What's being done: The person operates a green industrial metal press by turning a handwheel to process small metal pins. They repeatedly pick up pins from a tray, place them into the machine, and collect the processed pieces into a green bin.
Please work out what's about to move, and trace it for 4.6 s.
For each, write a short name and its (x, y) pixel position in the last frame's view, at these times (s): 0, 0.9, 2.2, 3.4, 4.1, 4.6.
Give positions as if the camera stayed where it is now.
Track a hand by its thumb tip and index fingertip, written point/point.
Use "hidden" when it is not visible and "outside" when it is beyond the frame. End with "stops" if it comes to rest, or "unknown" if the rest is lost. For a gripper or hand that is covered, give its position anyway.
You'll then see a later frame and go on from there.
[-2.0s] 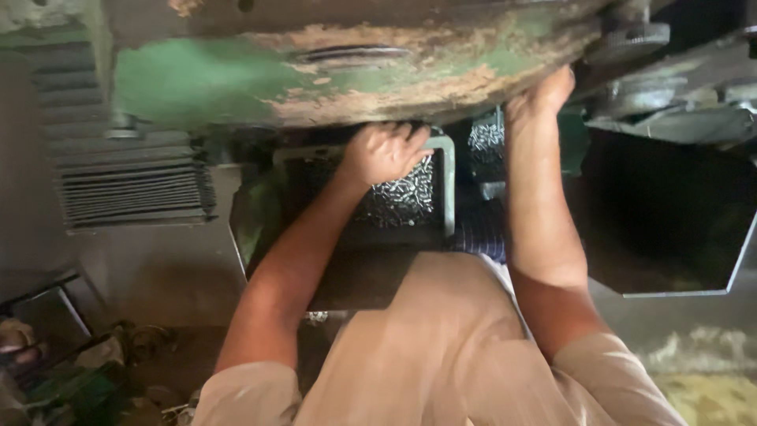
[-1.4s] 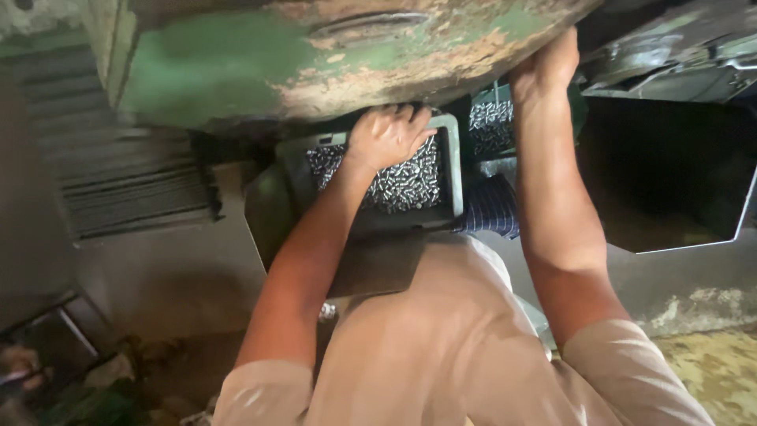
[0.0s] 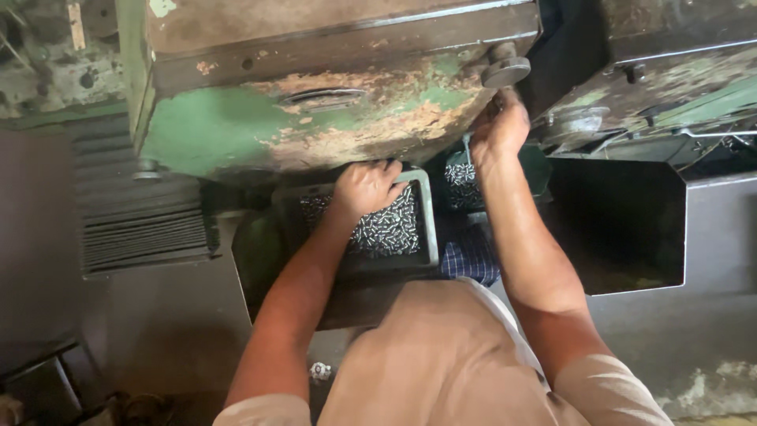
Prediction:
right hand: (505, 85)/(495, 76) (489, 81)/(487, 68) (492, 91)/(493, 75) (503, 91)/(493, 80) (497, 93)/(492, 79) (503, 77)/(493, 76)

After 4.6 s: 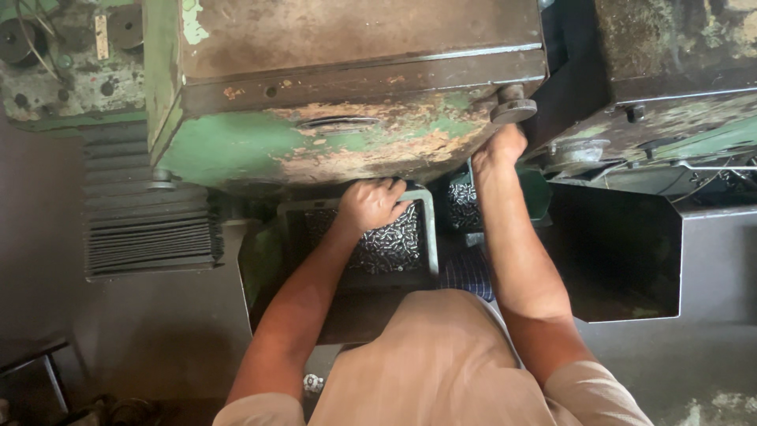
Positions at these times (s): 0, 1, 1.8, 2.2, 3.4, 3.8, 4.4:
right hand: (509, 99)/(499, 97) (508, 95)/(499, 96) (503, 132)/(504, 119) (506, 118)/(499, 105) (502, 109)/(498, 99) (508, 100)/(498, 97) (503, 102)/(497, 97)

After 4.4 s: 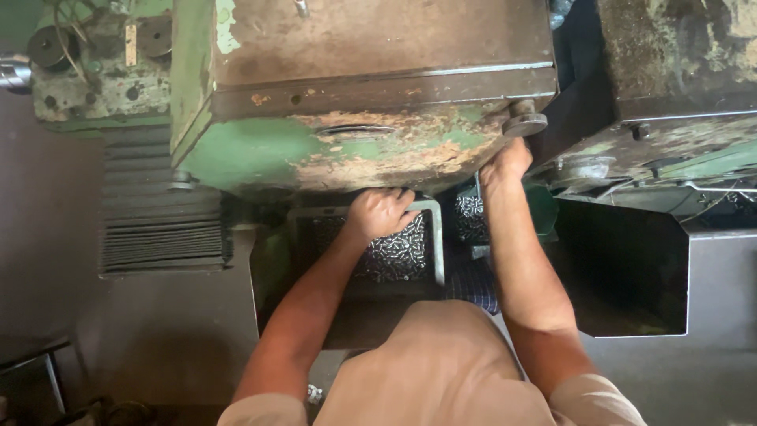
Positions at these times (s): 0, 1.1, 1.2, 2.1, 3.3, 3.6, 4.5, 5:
right hand: (513, 119)/(506, 115) (508, 139)/(504, 132) (510, 142)/(503, 135) (514, 134)/(509, 124) (515, 125)/(506, 119) (511, 129)/(503, 125) (511, 127)/(503, 119) (504, 142)/(499, 132)

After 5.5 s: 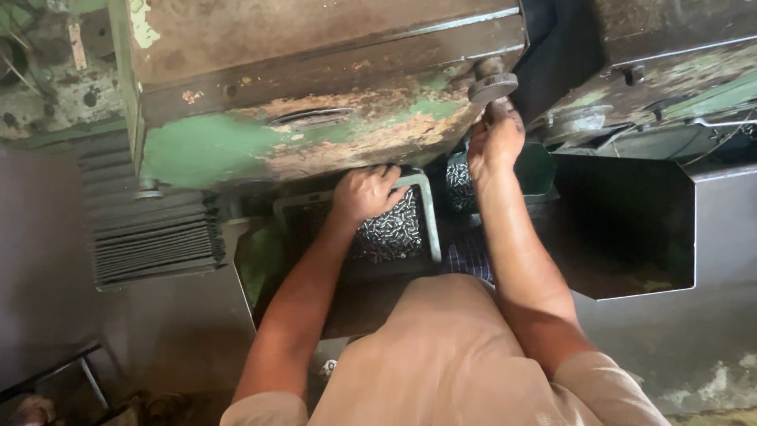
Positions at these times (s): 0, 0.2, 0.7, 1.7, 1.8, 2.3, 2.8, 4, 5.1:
right hand: (498, 100)/(492, 89) (498, 95)/(494, 85) (499, 91)/(494, 84) (494, 80)/(490, 77) (495, 79)/(491, 75) (500, 77)/(490, 72) (498, 84)/(489, 77) (495, 100)/(494, 88) (499, 78)/(491, 70)

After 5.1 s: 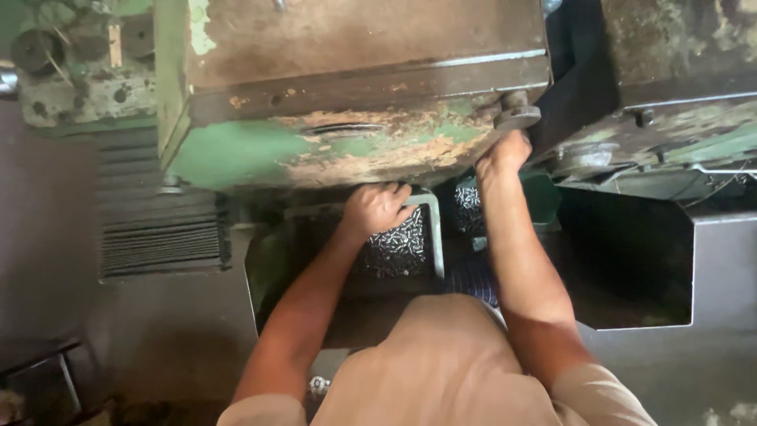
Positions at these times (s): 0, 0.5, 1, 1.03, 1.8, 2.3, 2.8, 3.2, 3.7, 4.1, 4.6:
right hand: (513, 109)/(506, 101) (508, 109)/(506, 101) (502, 111)/(500, 102) (501, 112)/(498, 103) (498, 140)/(499, 131) (508, 127)/(505, 118) (507, 124)/(507, 107) (511, 121)/(511, 110) (510, 119)/(508, 108) (516, 113)/(509, 105) (518, 110)/(509, 103)

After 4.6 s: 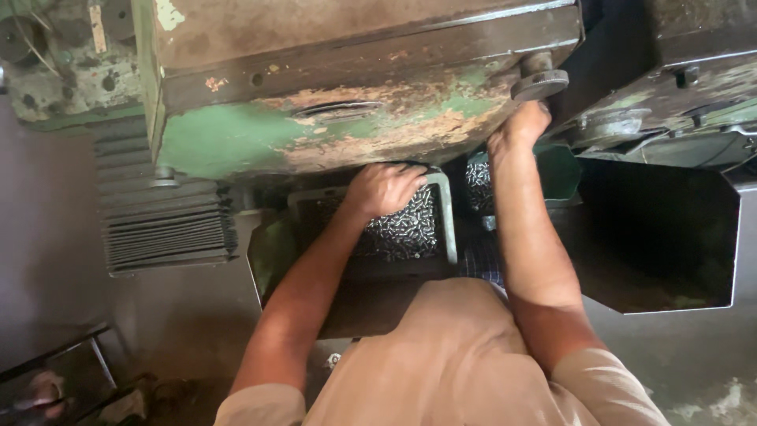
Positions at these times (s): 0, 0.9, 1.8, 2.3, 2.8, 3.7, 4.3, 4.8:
right hand: (532, 77)/(522, 70) (523, 96)/(519, 87) (522, 95)/(526, 81) (529, 85)/(526, 72) (530, 75)/(520, 71) (526, 71)/(518, 69) (528, 69)/(519, 64) (521, 97)/(516, 83)

